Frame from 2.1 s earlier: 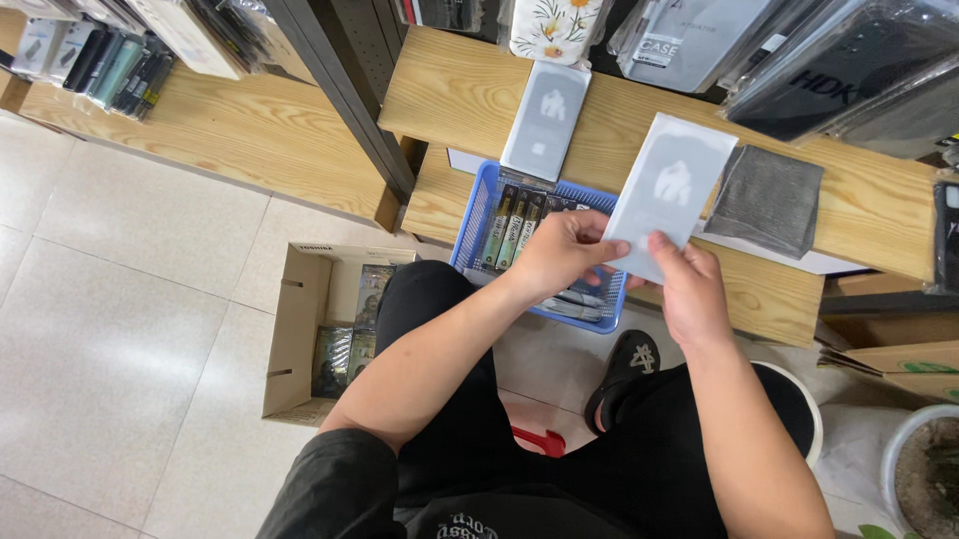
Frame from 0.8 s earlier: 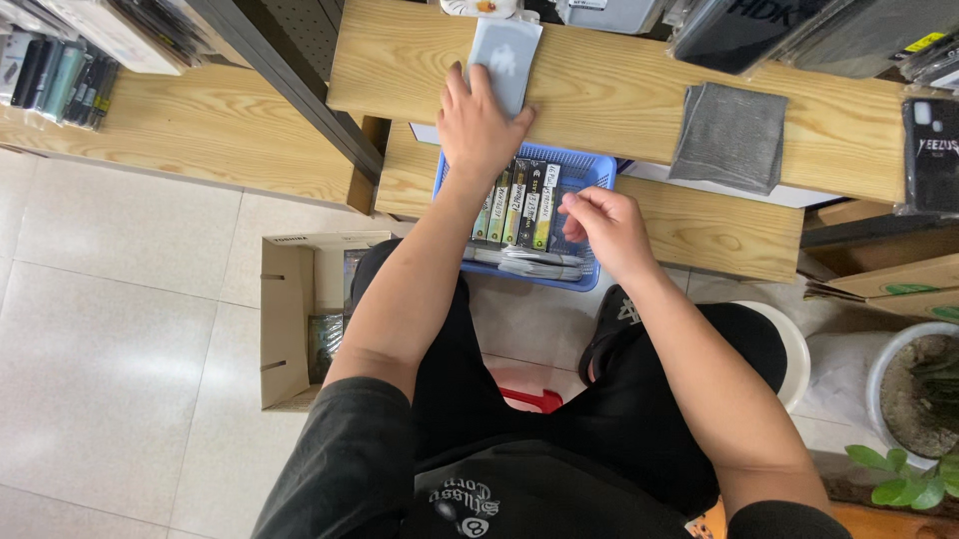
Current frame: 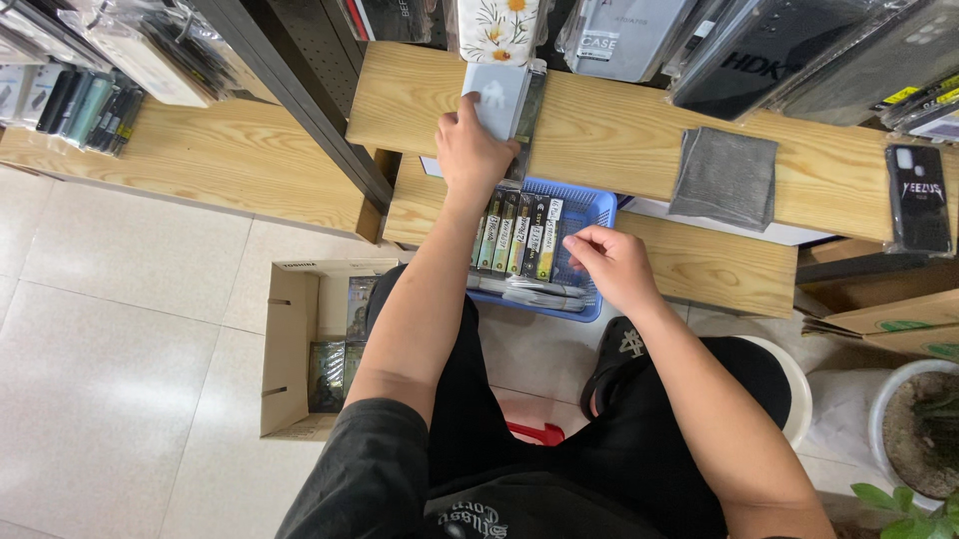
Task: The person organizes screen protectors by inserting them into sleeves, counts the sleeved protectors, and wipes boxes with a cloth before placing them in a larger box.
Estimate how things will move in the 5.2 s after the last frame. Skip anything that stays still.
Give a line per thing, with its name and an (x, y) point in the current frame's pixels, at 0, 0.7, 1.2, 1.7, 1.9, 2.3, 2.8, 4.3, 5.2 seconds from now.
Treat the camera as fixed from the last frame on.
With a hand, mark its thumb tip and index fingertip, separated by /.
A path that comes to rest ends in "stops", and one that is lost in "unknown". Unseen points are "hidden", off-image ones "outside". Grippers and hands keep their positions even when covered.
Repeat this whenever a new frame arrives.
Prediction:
stack of white-sleeved screen protectors: (493, 108) (596, 150) (614, 128) (613, 145) (618, 144) (582, 192) (574, 194) (596, 187) (600, 182)
left hand: (511, 147)/(475, 103) (589, 176)/(549, 116) (606, 141)/(580, 99) (607, 160)/(588, 121) (599, 158)/(591, 137) (577, 192)/(572, 179) (583, 215)/(602, 195) (569, 188)/(572, 187) (557, 181)/(568, 178)
right hand: (569, 242)/(566, 251) (597, 172)/(597, 156) (605, 150)/(634, 105) (599, 160)/(615, 135) (601, 167)/(616, 139) (575, 238)/(577, 232) (568, 248)/(564, 261) (608, 235)/(581, 256) (618, 233)/(588, 249)

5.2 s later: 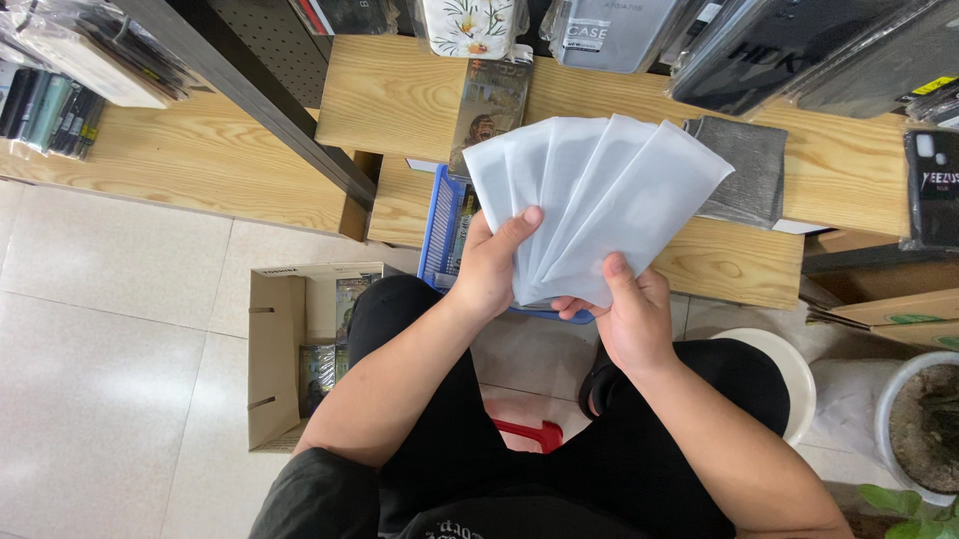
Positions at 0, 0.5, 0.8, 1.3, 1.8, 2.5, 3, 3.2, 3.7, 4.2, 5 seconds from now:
stack of white-sleeved screen protectors: (592, 207) (590, 202) (597, 198) (600, 190) (621, 179) (583, 199) (630, 141) (621, 118) (602, 120) (600, 133) (646, 166)
left hand: (544, 201)/(557, 196) (527, 195)/(542, 198) (541, 188)/(541, 191) (532, 188)/(540, 190) (518, 199)/(543, 195) (552, 215)/(559, 184) (603, 164)/(604, 129) (593, 137)/(601, 98) (582, 155)/(589, 110) (587, 162)/(582, 118) (552, 139)/(507, 84)
right hand: (615, 251)/(581, 267) (625, 246)/(589, 264) (633, 246)/(597, 258) (645, 240)/(611, 252) (664, 235)/(630, 246) (588, 252)/(632, 204) (620, 169)/(646, 133) (621, 143)/(638, 109) (596, 156)/(616, 118) (599, 166)/(618, 133) (612, 183)/(621, 207)

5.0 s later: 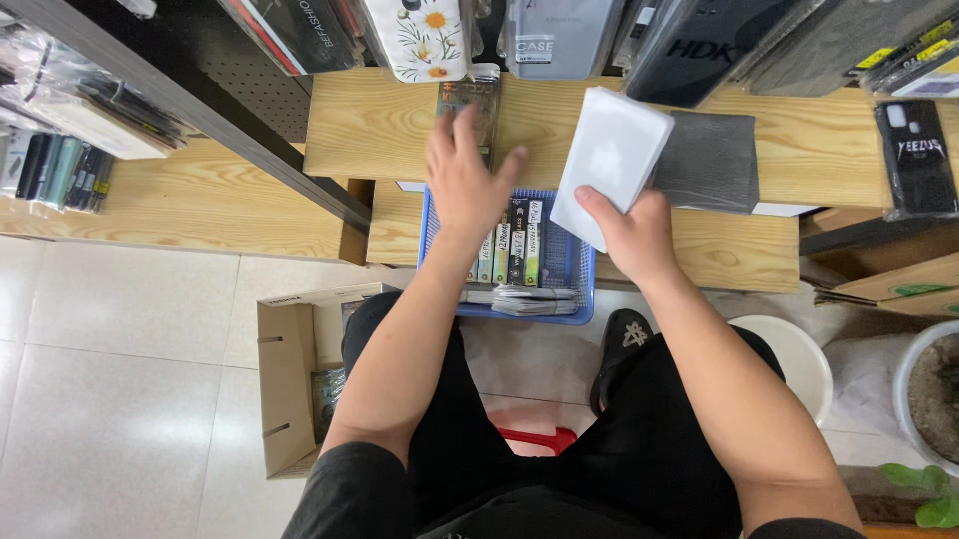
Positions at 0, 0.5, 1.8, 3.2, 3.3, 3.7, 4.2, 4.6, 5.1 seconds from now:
stack of white-sleeved screen protectors: (610, 165) (631, 179) (672, 214) (590, 250) (587, 250) (580, 252) (563, 234) hidden hidden
holographic screen protector box: (468, 127) (558, 205) (543, 259) (553, 241) (553, 242) (559, 243) (558, 235) (544, 281) (531, 293)
left hand: (520, 149)/(471, 102) (576, 296)/(545, 200) (520, 272)/(537, 213) (522, 257)/(535, 216) (522, 257)/(535, 216) (522, 261)/(535, 223) (525, 256)/(509, 203) (525, 270)/(511, 235) (516, 257)/(477, 205)
right hand: (579, 184)/(592, 206) (596, 203)/(593, 182) (615, 238)/(634, 197) (565, 261)/(580, 237) (568, 261)/(578, 236) (572, 257)/(588, 238) (582, 252)/(638, 191) (579, 244)/(594, 224) (568, 244)/(580, 199)

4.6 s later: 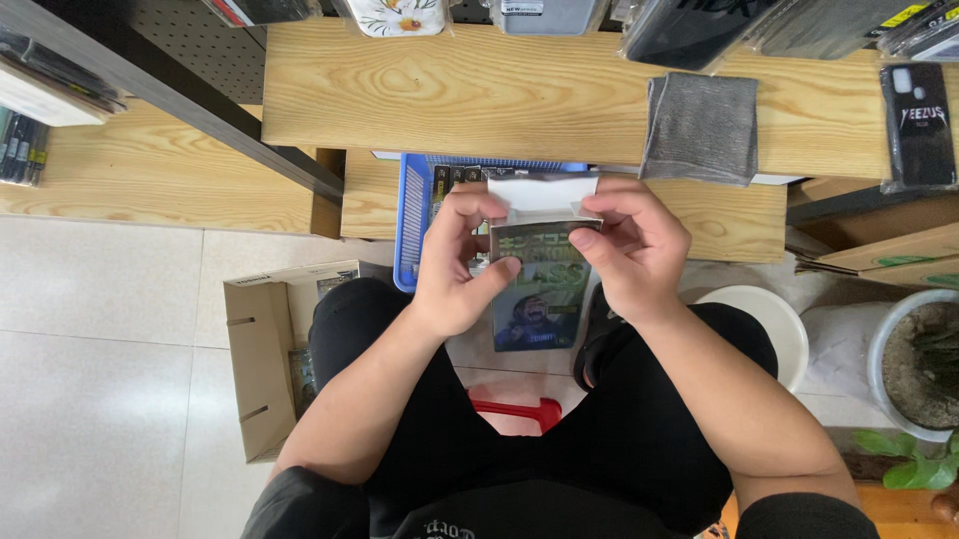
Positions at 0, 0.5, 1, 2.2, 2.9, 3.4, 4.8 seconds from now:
holographic screen protector box: (539, 273) (528, 286) (527, 292) (542, 218) (482, 232) (499, 255) (498, 229)
gray cleaning cloth: (701, 127) (701, 127) (701, 127) (701, 127) (699, 125) (719, 159) (504, 278)
left hand: (516, 256)/(501, 218) (507, 242)/(462, 184) (509, 242)/(531, 219) (576, 270)/(534, 177) (469, 219)/(445, 124) (486, 238)/(487, 137) (458, 202)/(483, 132)
right hand: (575, 227)/(592, 204) (564, 226)/(577, 175) (575, 233)/(558, 222) (563, 210)/(579, 198) (709, 137)/(697, 168) (747, 148)/(749, 158) (486, 374)/(478, 294)

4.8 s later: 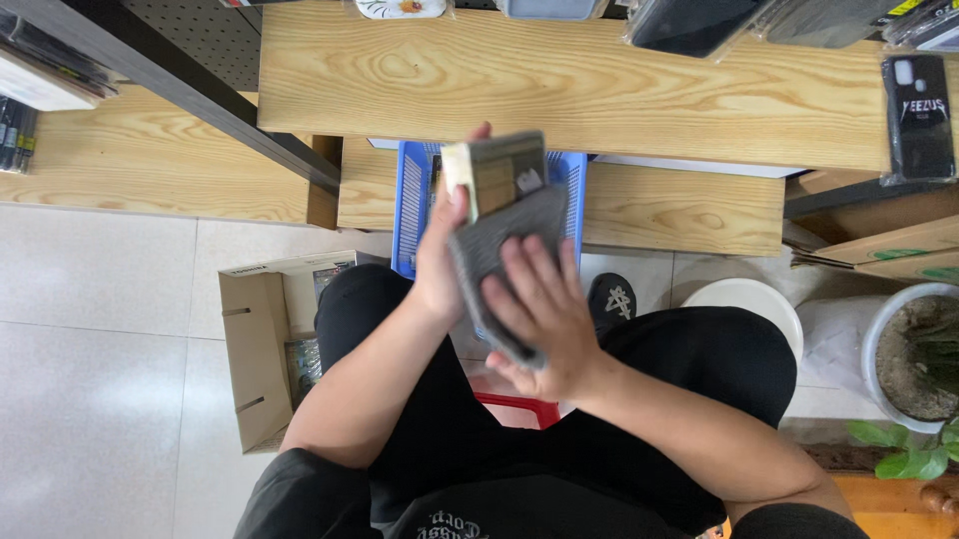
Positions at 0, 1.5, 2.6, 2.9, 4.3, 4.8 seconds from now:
holographic screen protector box: (502, 217) (635, 286) (572, 305) (525, 232) (489, 219) (238, 317)
gray cleaning cloth: (509, 266) (654, 234) (618, 198) (582, 255) (503, 255) (558, 265)
left hand: (463, 189)/(487, 119) (560, 356)/(588, 247) (551, 262)/(562, 189) (485, 183)/(474, 127) (442, 168)/(498, 143) (374, 322)/(349, 249)
right hand: (488, 364)/(481, 284) (679, 238)/(606, 189) (637, 169)/(638, 170) (613, 226)/(593, 217) (479, 320)/(469, 262) unknown

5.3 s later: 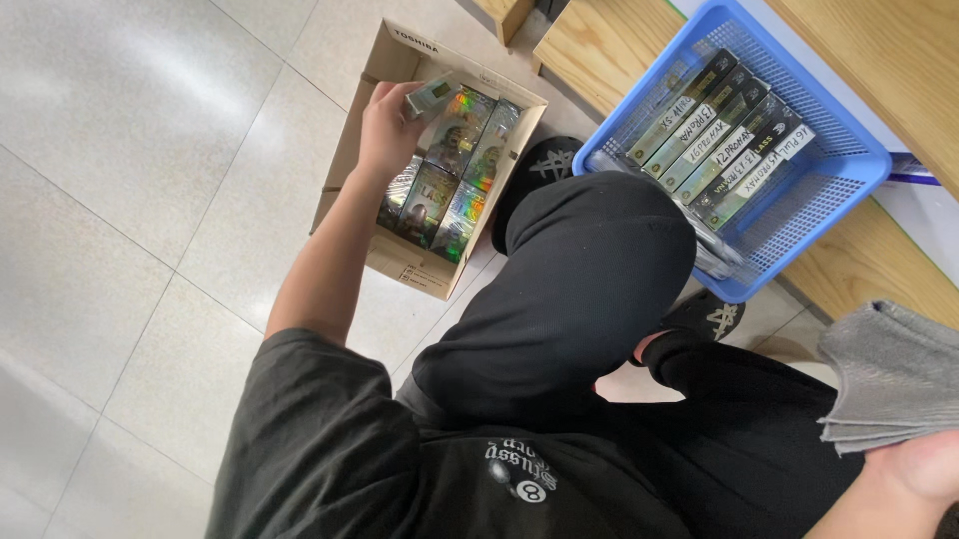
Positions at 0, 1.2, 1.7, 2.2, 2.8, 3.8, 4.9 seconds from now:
holographic screen protector box: (426, 105) (443, 99) (451, 99) (480, 161) stops
gray cleaning cloth: (893, 374) (878, 372) (905, 360) (948, 276) outside outside outside
left hand: (426, 117)/(421, 87) (452, 147)/(446, 98) (464, 143)/(455, 106) (469, 195)/(458, 167) outside outside outside
right hand: outside outside/(911, 334) outside/(928, 316) outside outside outside outside

